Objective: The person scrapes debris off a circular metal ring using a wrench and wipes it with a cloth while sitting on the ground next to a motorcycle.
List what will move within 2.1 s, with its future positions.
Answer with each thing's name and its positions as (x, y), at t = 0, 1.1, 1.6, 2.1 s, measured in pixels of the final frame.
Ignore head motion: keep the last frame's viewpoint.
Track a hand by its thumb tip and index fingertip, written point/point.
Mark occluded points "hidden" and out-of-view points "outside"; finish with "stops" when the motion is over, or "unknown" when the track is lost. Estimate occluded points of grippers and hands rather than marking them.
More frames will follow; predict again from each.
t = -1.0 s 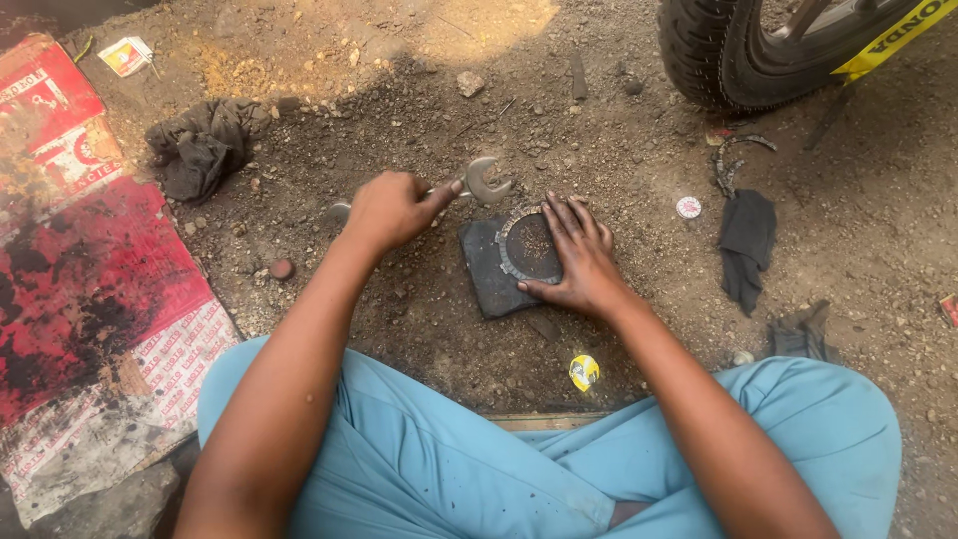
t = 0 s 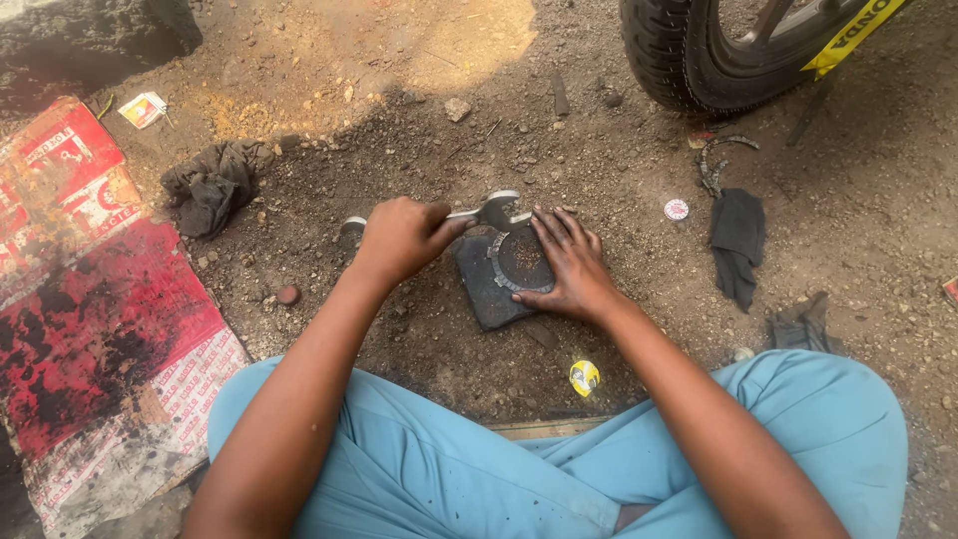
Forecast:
large silver open-ended wrench: (430, 220) (414, 243) (426, 254) (411, 249)
left hand: (465, 232)/(437, 237) (454, 242)/(428, 256) (464, 244)/(437, 252) (445, 243)/(428, 257)

